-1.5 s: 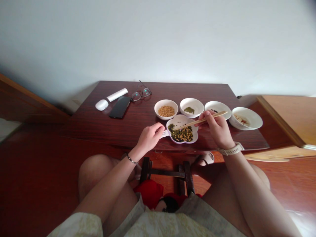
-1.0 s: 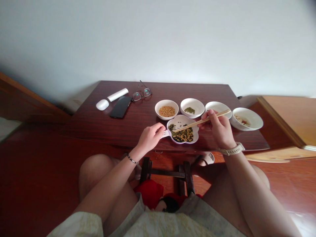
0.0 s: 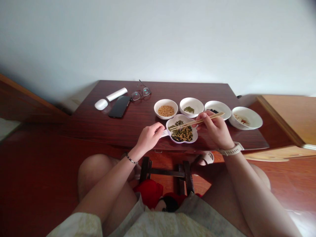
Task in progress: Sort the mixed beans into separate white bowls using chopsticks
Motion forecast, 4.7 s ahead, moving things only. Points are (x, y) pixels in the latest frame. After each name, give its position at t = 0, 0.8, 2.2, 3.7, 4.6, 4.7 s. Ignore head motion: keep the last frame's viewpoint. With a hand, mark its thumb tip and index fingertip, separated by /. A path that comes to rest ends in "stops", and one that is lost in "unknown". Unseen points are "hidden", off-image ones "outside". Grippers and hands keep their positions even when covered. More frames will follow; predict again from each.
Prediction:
pair of wooden chopsticks: (197, 122) (204, 120) (202, 119) (196, 121) stops
right hand: (203, 113)/(198, 120) (211, 109)/(206, 118) (208, 108)/(204, 117) (201, 110)/(199, 118) stops

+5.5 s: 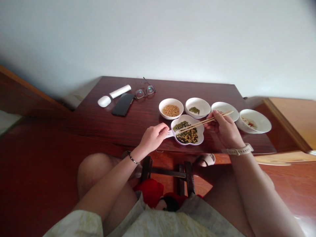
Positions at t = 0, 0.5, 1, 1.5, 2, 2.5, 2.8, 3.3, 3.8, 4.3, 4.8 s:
pair of wooden chopsticks: (206, 121) (207, 122) (212, 112) (207, 107) (208, 117) (203, 120) (204, 119) (203, 120) (209, 118) (215, 118) (249, 113)
right hand: (214, 110)/(210, 118) (214, 111)/(210, 119) (225, 102)/(222, 109) (222, 97)/(215, 106) (219, 104)/(211, 113) (212, 109)/(205, 117) (212, 109)/(206, 117) (213, 109)/(206, 117) (221, 107)/(214, 115) (228, 107)/(222, 115) (267, 105)/(260, 112)

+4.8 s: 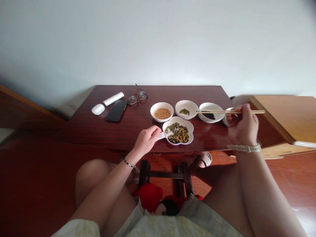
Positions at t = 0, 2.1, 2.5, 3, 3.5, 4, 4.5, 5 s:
pair of wooden chopsticks: (231, 112) (218, 113) (202, 117) (198, 118) (199, 118) (199, 118) (201, 118) (208, 118)
left hand: (160, 130)/(161, 134) (171, 169)/(181, 170) (152, 132)/(151, 136) (158, 140)/(156, 138) stops
right hand: (244, 104)/(240, 110) (231, 103)/(222, 111) (209, 106)/(204, 115) (204, 108)/(200, 116) (208, 107)/(201, 117) (207, 107)/(202, 117) (211, 106)/(205, 116) (221, 107)/(216, 114)

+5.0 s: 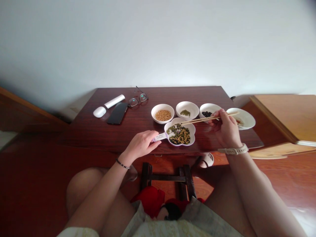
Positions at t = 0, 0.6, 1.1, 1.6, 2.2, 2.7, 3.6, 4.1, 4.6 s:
pair of wooden chopsticks: (210, 118) (232, 114) (249, 113) (205, 119) (199, 120) (200, 120) (201, 119) (202, 120) (206, 120)
right hand: (222, 108)/(217, 115) (246, 105)/(242, 113) (265, 110)/(256, 113) (215, 108)/(209, 116) (206, 109)/(201, 119) (207, 109)/(201, 118) (208, 109)/(204, 117) (209, 109)/(206, 118) (213, 110)/(210, 118)

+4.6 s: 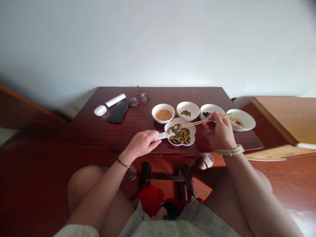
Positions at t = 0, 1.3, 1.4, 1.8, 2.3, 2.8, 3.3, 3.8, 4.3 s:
pair of wooden chopsticks: (205, 120) (214, 120) (225, 117) (252, 114) (213, 118) (201, 118) (201, 119) (204, 118) (205, 118)
right hand: (213, 110)/(209, 119) (227, 109)/(222, 118) (238, 107)/(233, 116) (267, 110)/(260, 114) (222, 108)/(215, 116) (208, 108)/(203, 116) (208, 109)/(203, 117) (211, 108)/(206, 116) (212, 108)/(208, 116)

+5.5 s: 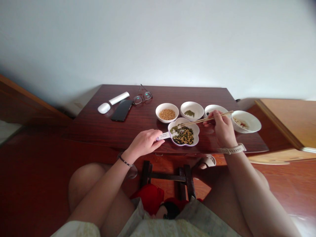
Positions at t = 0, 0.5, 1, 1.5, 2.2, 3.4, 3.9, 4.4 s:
pair of wooden chopsticks: (206, 119) (207, 119) (209, 118) (222, 118) (208, 120) (209, 120) (253, 114) (239, 117)
right hand: (215, 109)/(209, 117) (215, 109)/(209, 117) (218, 108)/(213, 116) (233, 108)/(229, 116) (215, 111)/(210, 119) (216, 110)/(212, 118) (264, 109)/(262, 114) (252, 109)/(249, 117)

